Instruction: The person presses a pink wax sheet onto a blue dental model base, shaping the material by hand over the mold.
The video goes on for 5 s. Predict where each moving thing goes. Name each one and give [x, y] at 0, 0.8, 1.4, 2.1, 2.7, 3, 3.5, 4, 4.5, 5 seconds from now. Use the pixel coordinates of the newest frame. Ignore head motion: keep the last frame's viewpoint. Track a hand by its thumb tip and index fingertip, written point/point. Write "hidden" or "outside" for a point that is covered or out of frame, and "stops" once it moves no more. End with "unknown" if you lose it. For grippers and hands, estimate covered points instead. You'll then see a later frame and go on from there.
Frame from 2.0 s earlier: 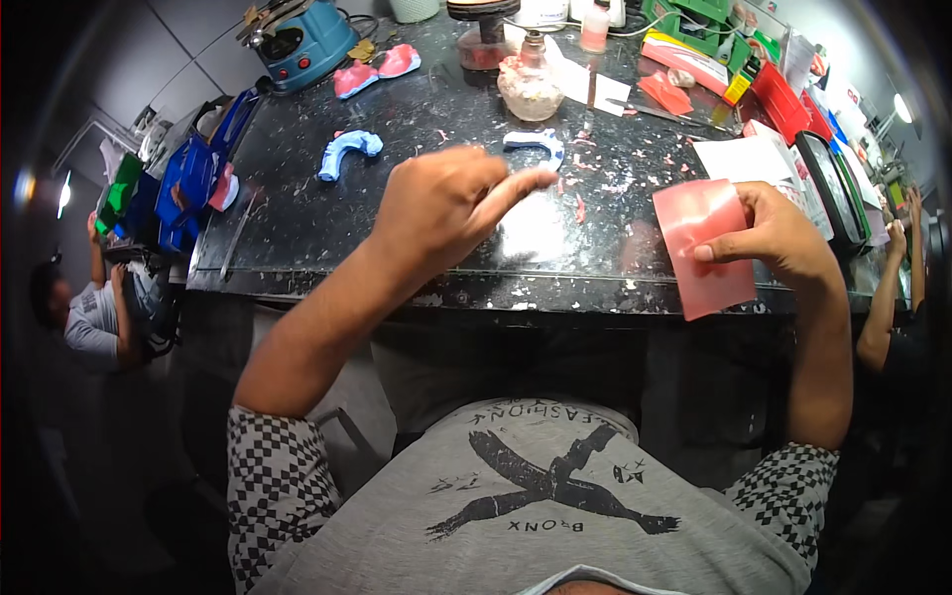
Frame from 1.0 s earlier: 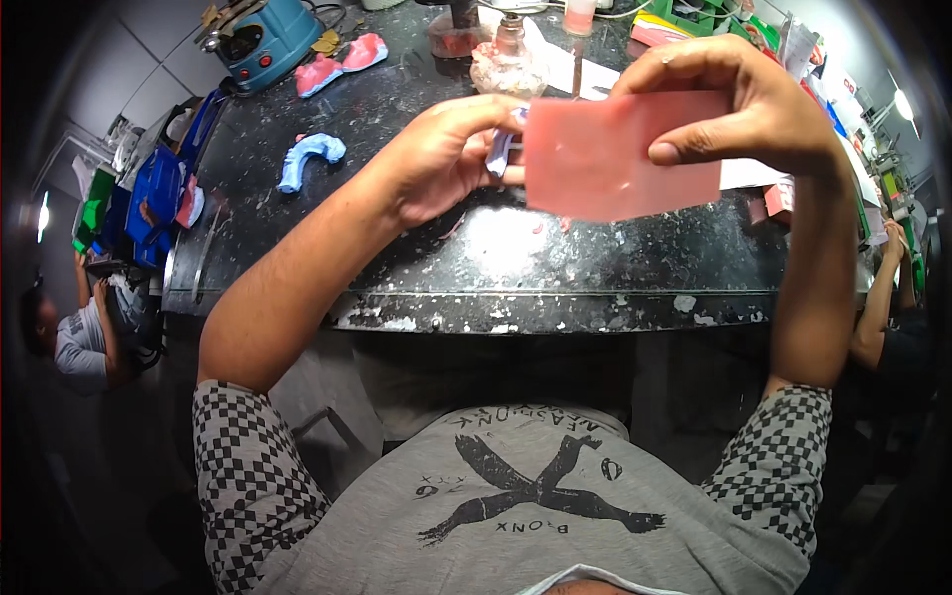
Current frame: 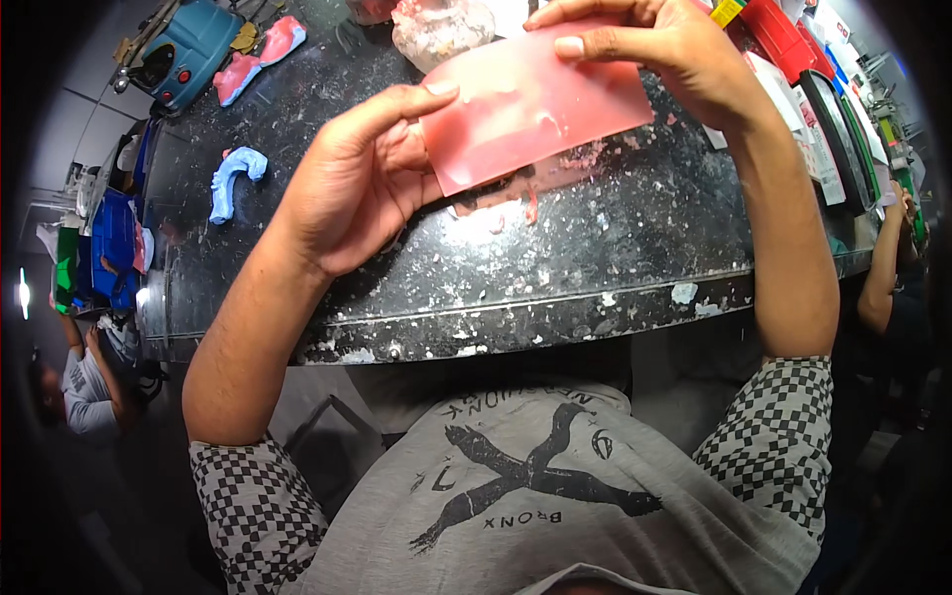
pink wax sheet: [533, 107] [529, 108] [494, 121] [460, 100] [422, 38] [446, 42] [458, 44] [441, 33] stops
left hand: [432, 80]/[481, 93] [477, 123]/[490, 117] [476, 125]/[491, 109] [444, 96]/[460, 80] [382, 64]/[393, 30] [405, 77]/[411, 40] [444, 99]/[444, 62] [431, 91]/[431, 59] stops
right hand: [558, 43]/[534, 16] [559, 53]/[537, 35] [511, 113]/[489, 53] [504, 64]/outside [466, 84]/[471, 108] [492, 62]/[468, 94] [507, 50]/[490, 73] [479, 84]/[479, 87] stops

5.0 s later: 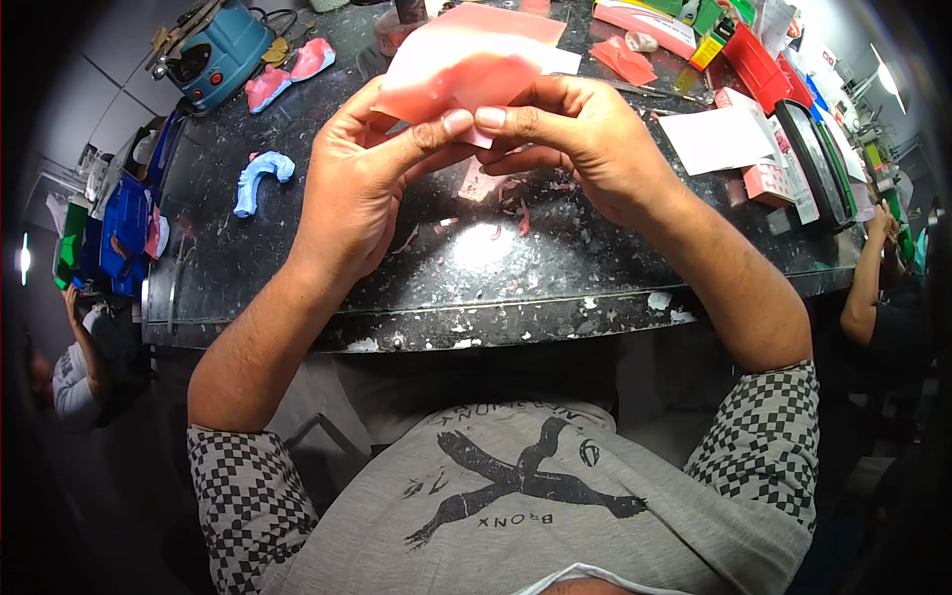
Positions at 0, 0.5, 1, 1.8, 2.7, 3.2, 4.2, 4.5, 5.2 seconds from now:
pink wax sheet: [467, 68] [457, 64] [465, 74] [494, 78] [485, 96] [444, 89] [435, 83] [442, 81] [459, 85]
left hand: [451, 117]/[451, 86] [445, 113]/[443, 88] [451, 123]/[449, 90] [475, 146]/[460, 86] [481, 132]/[476, 100] [447, 108]/[441, 86] [435, 103]/[439, 99] [444, 111]/[445, 104] [435, 92]/[443, 84]
right hand: [492, 115]/[485, 122] [496, 112]/[483, 115] [499, 111]/[486, 121] [504, 112]/[487, 87] [500, 110]/[482, 94] [485, 115]/[483, 134] [481, 127]/[479, 125] [491, 119]/[491, 131] [498, 110]/[505, 125]

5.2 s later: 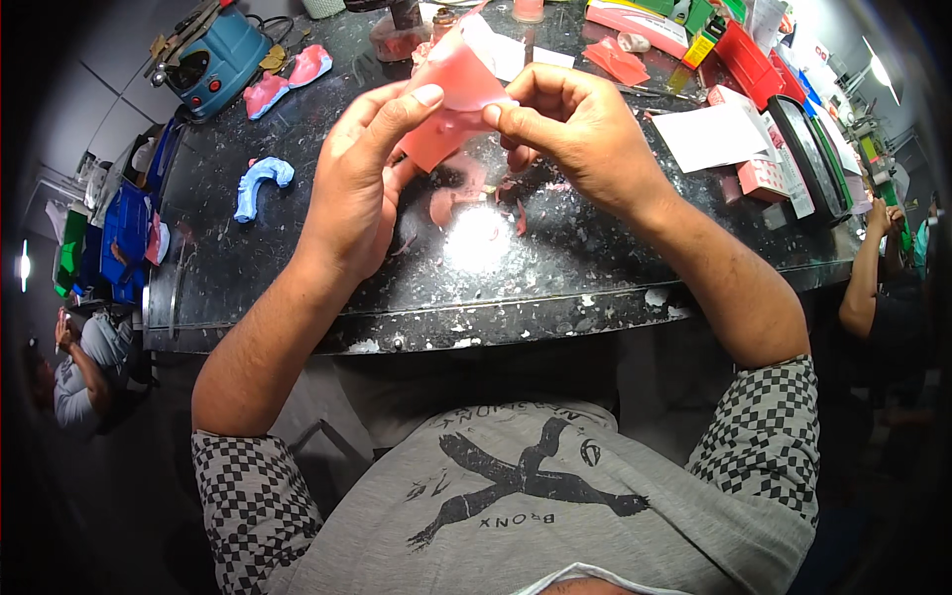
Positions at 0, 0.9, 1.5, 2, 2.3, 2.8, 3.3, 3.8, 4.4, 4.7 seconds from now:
pink wax sheet: [454, 89] [486, 156] [483, 149] [492, 176] [498, 208] [508, 220] [452, 96] [463, 108] [473, 123] [474, 121]
left hand: [430, 96]/[438, 88] [452, 157]/[442, 116] [462, 147]/[451, 141] [478, 168]/[480, 175] [466, 171]/[486, 198] [482, 195]/[505, 215] [444, 105]/[462, 100] [453, 119]/[475, 127] [468, 135]/[483, 131] [460, 140]/[476, 126]
right hand: [493, 112]/[500, 127] [535, 131]/[532, 107] [512, 90]/[508, 85] [496, 104]/[491, 95] [489, 123]/[487, 132] [489, 139]/[476, 146] [481, 111]/[474, 75] [483, 136]/[472, 110] [480, 122]/[479, 113] [481, 116]/[480, 110]

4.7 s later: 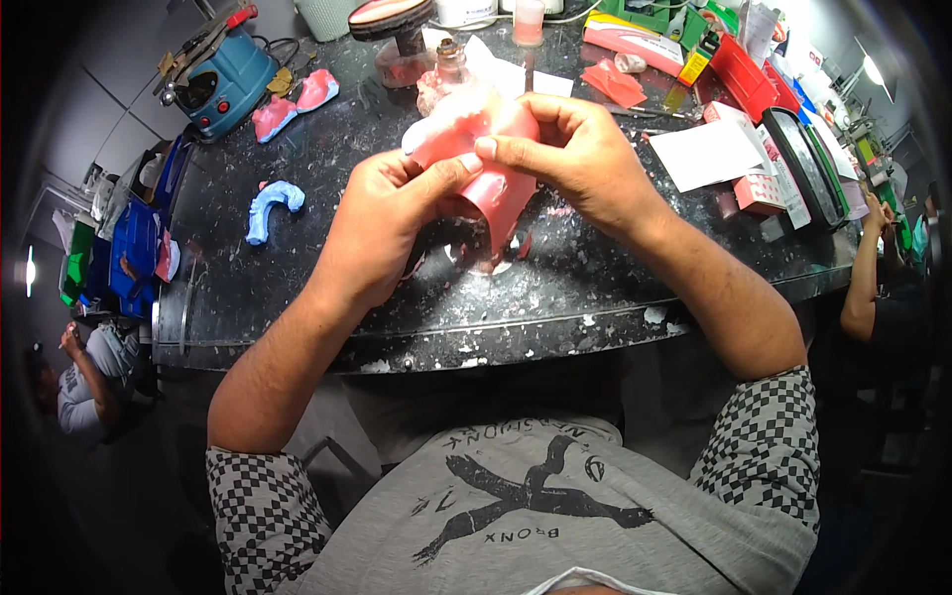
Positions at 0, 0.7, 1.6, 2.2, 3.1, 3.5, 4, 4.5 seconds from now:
pink wax sheet: [479, 149] [488, 158] [451, 96] [459, 97] [458, 97] [449, 88] [466, 84] [484, 86]
left hand: [466, 168]/[481, 153] [452, 151]/[465, 155] [433, 122]/[442, 118] [448, 137]/[458, 130] [458, 149]/[451, 123] [448, 134]/[443, 115] [442, 135]/[446, 122] [448, 139]/[451, 125]
right hand: [486, 145]/[485, 138] [497, 147]/[512, 149] [462, 163]/[456, 178] [498, 114]/[489, 122] [486, 124]/[477, 134] [477, 132]/[477, 148] [482, 142]/[466, 171] [480, 153]/[465, 158]

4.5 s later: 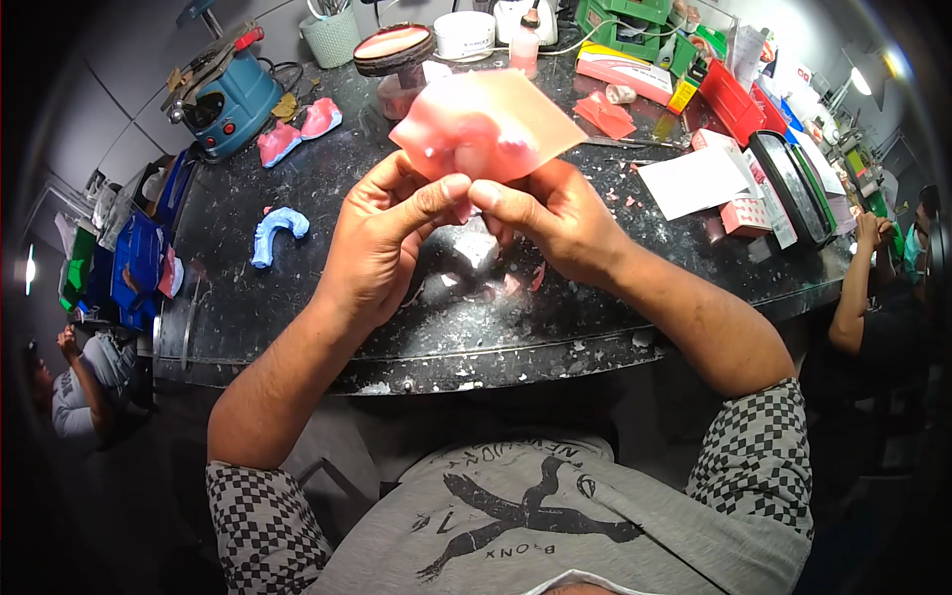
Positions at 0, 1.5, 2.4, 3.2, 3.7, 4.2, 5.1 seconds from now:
pink wax sheet: [482, 128] [500, 144] [463, 166] [460, 179] [456, 182] stops
blue dental model base: hidden [470, 194] [466, 216] [461, 213] [460, 213] [458, 208] [454, 225]
left hand: [448, 179]/[451, 165] [474, 200]/[484, 187] [456, 180]/[476, 170] [450, 175]/[475, 168] [454, 181]/[483, 172] [448, 180]/[477, 170] [467, 197]/[480, 173]
right hand: [478, 192]/[463, 195] [494, 176]/[481, 163] [486, 196]/[479, 186] [496, 194]/[478, 174] [500, 195]/[482, 171] [497, 194]/[483, 170] [488, 195]/[475, 180]

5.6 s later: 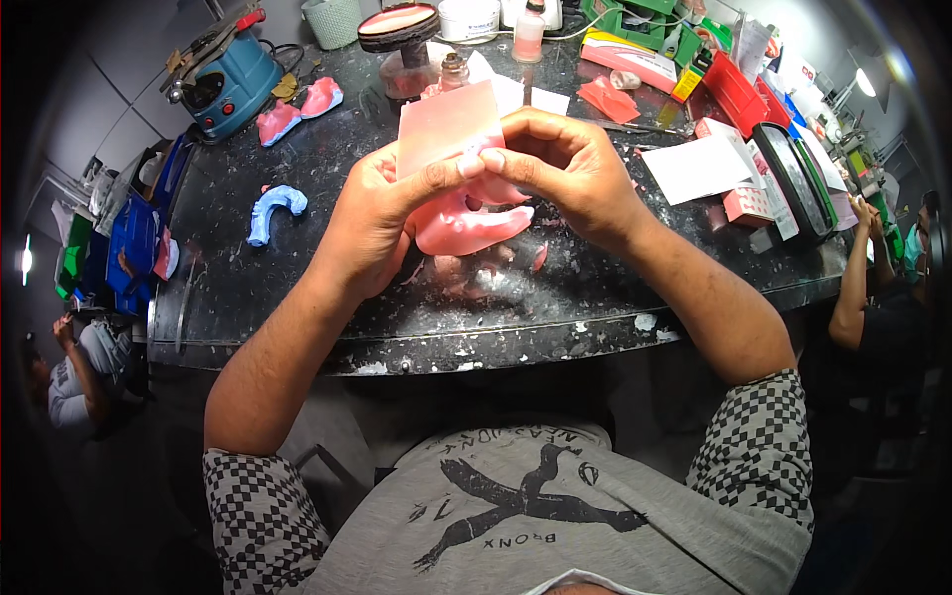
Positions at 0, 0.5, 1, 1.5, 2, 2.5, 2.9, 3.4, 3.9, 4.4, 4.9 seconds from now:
pink wax sheet: [455, 164] [460, 168] [448, 175] [444, 169] [441, 163] [443, 160] [443, 168] [444, 170] [453, 177] [450, 184] [448, 183]
blue dental model base: [455, 202] [460, 213] [451, 211] [447, 208] [441, 203] [448, 208] [442, 212] [447, 211] [451, 224] [445, 232] [449, 242]
left hand: [470, 163]/[480, 145] [477, 175]/[481, 160] [440, 148]/[468, 143] [452, 155]/[461, 135] [445, 148]/[471, 149] [454, 156]/[472, 153] [448, 154]/[473, 154] [451, 155]/[476, 154] [461, 169]/[484, 161] [469, 180]/[483, 172] [472, 186]/[481, 175]
right hand: [493, 161]/[478, 151] [498, 153]/[485, 158] [491, 168]/[475, 161] [487, 169]/[472, 161] [480, 176]/[472, 174] [476, 191]/[473, 191] [489, 191]/[479, 166] [488, 188]/[485, 158] [519, 185]/[512, 169] [494, 201]/[497, 188] [496, 194]/[487, 175]

